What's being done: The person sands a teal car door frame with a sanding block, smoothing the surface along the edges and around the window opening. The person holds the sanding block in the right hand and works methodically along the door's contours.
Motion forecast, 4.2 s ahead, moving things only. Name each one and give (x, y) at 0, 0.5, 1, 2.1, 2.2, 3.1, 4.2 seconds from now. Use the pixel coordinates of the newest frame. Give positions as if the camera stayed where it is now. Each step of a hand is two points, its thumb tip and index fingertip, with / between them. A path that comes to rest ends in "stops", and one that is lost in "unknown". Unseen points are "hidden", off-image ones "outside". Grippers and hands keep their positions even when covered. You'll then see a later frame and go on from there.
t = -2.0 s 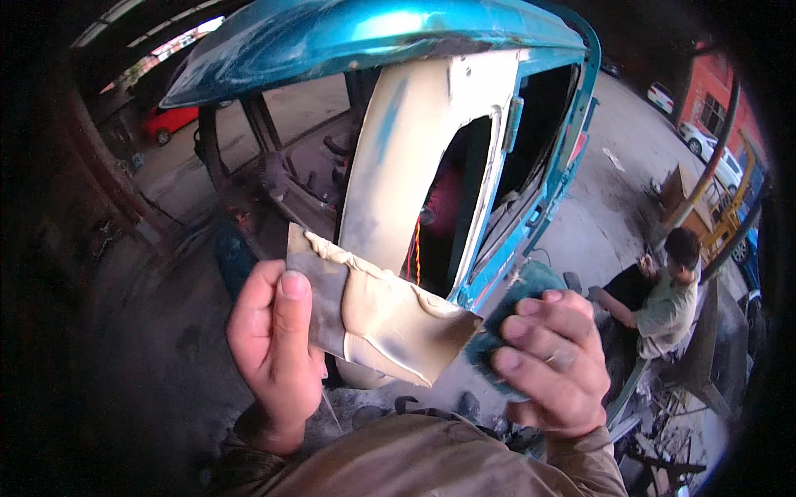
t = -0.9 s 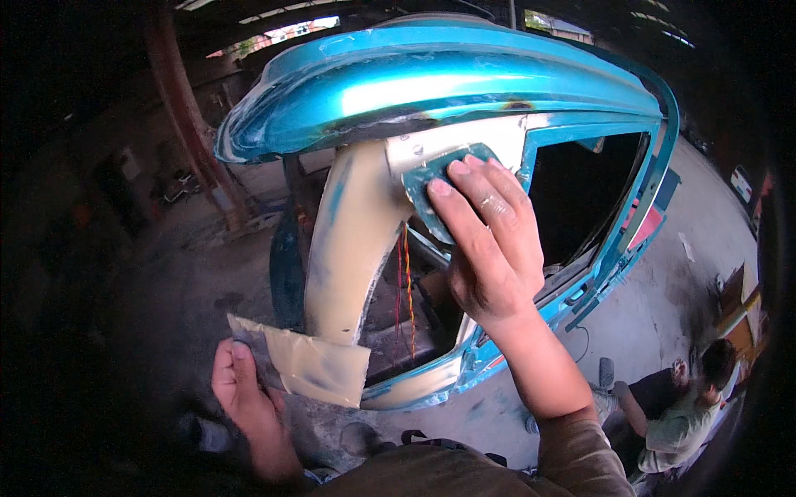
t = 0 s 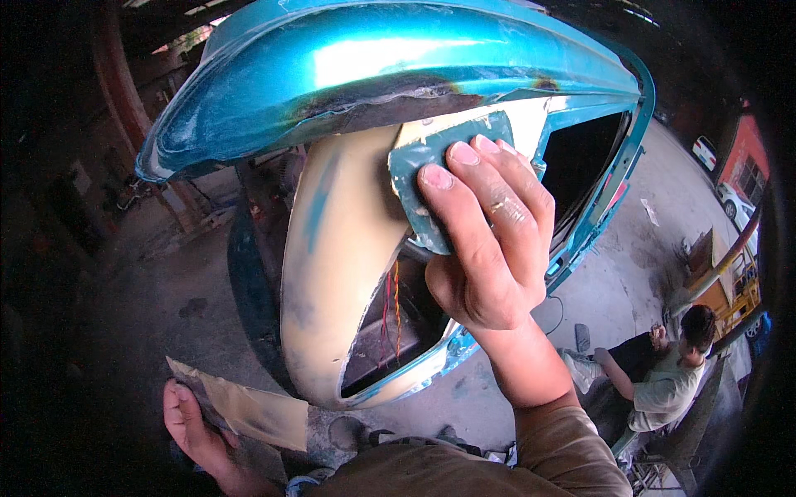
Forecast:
teal rubber filler spreader: (445, 176) (453, 206) (500, 176) (473, 197) (472, 219) (537, 155) (579, 227)
metal palette with beige filler: (239, 406) (253, 414) (253, 415) (250, 426) (254, 421) (229, 376) (225, 365)
left hand: (170, 381)/(186, 385) (185, 393)/(205, 398) (177, 389)/(197, 393) (184, 399)/(200, 395) (177, 393)/(193, 390) (179, 348)/(175, 335) (180, 326)/(184, 316)
right hand: (429, 220)/(427, 169) (438, 254)/(431, 210) (493, 210)/(496, 166) (470, 232)/(461, 198) (470, 256)/(460, 219) (528, 167)/(541, 124) (582, 236)/(603, 192)

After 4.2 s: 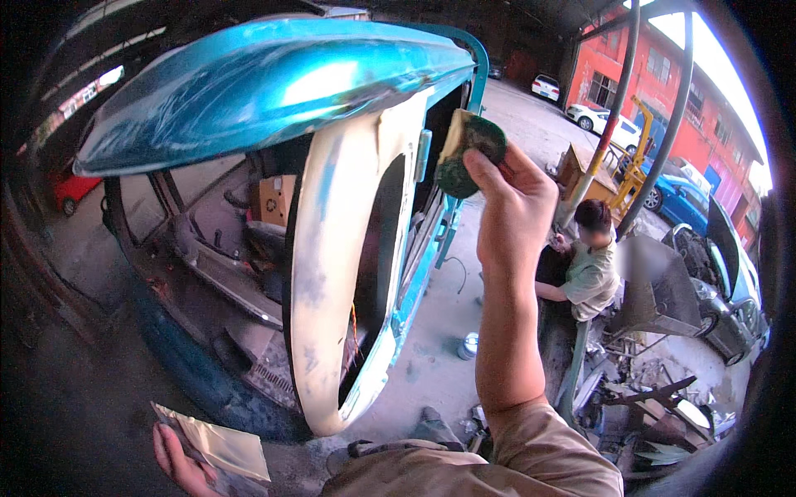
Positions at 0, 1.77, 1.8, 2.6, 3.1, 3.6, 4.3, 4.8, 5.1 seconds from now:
teal rubber filler spreader: (469, 153) (418, 129) (413, 130) (434, 120) (442, 163) (436, 110) (408, 154) (413, 138) (400, 139)
left hand: (152, 425)/(148, 415) (161, 420)/(157, 414) (161, 420)/(156, 412) (185, 448)/(174, 430) (179, 424)/(167, 419) (168, 445)/(162, 438) (163, 438)/(151, 429) (170, 427)/(170, 422) (173, 427)/(173, 423)
right hand: (473, 156)/(475, 129) (414, 142)/(418, 106) (410, 147)/(415, 110) (429, 130)/(436, 107) (431, 180)/(449, 141) (435, 118)/(438, 97) (411, 174)/(417, 130) (428, 162)/(413, 122) (410, 163)/(393, 120)

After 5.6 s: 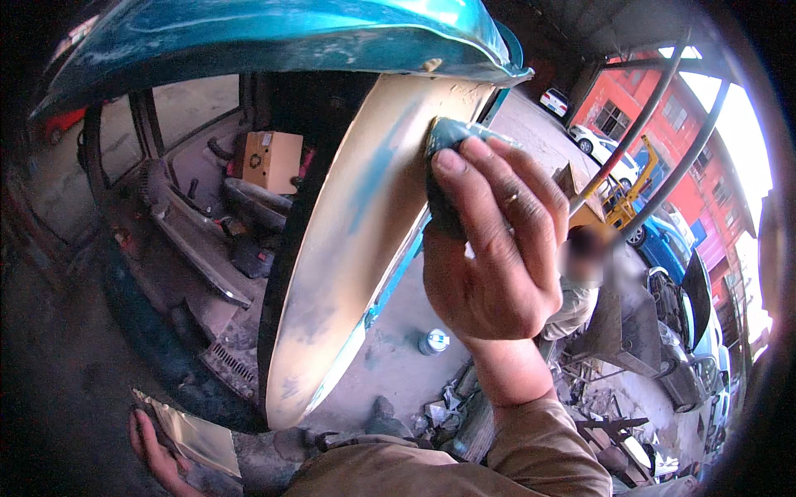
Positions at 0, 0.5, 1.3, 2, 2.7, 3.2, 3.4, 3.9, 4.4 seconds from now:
teal rubber filler spreader: (463, 168) (411, 223) (430, 123) (395, 184) (436, 82) (440, 76) (429, 98) (408, 169) (439, 257)
metal palette with beige filler: (190, 435) (186, 437) (192, 428) (193, 429) (199, 445) (207, 457) (206, 457) (215, 460) (287, 438)
left hand: (134, 410)/(131, 405) (133, 419)/(127, 410) (136, 408)/(134, 398) (138, 409)/(140, 400) (135, 428)/(132, 427) (142, 447)/(138, 444) (168, 459)/(142, 449) (150, 455)/(138, 450) (188, 433)/(181, 417)
right hand: (440, 189)/(450, 153) (392, 254)/(392, 221) (427, 186)/(441, 97) (396, 235)/(392, 181) (442, 108)/(448, 67) (426, 97)/(429, 55) (418, 125)/(419, 88) (417, 206)/(404, 182) (474, 253)/(448, 219)

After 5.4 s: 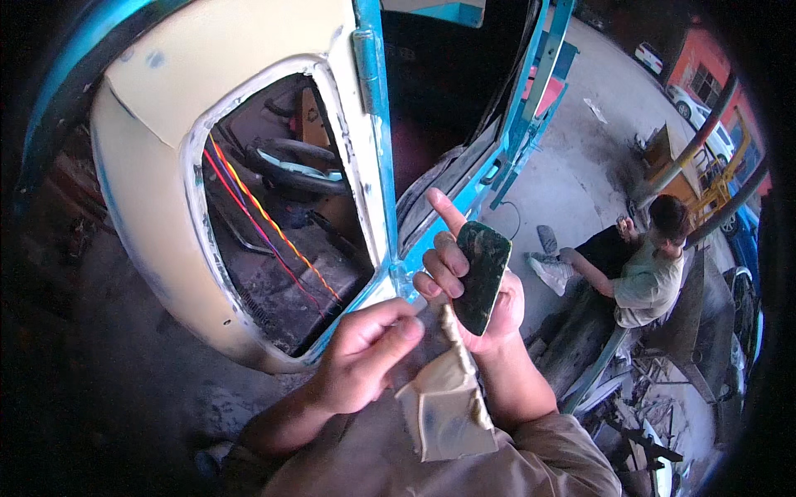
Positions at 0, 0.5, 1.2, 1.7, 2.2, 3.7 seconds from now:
teal rubber filler spreader: (480, 276) (444, 323) (453, 283) (458, 257) (318, 310) (241, 103)
metal palette with beige filler: (442, 388) (414, 390) (392, 399) (230, 344) (204, 340) (205, 382)
left hand: (416, 322)/(422, 339) (388, 313)/(394, 339) (357, 328)/(370, 341) (138, 319)/(172, 325) (132, 328)/(157, 329) (148, 377)/(149, 374)
right hand: (490, 260)/(433, 194) (432, 344)/(466, 242) (422, 351)/(399, 311) (465, 260)/(470, 223) (342, 381)/(300, 373) (260, 135)/(206, 105)

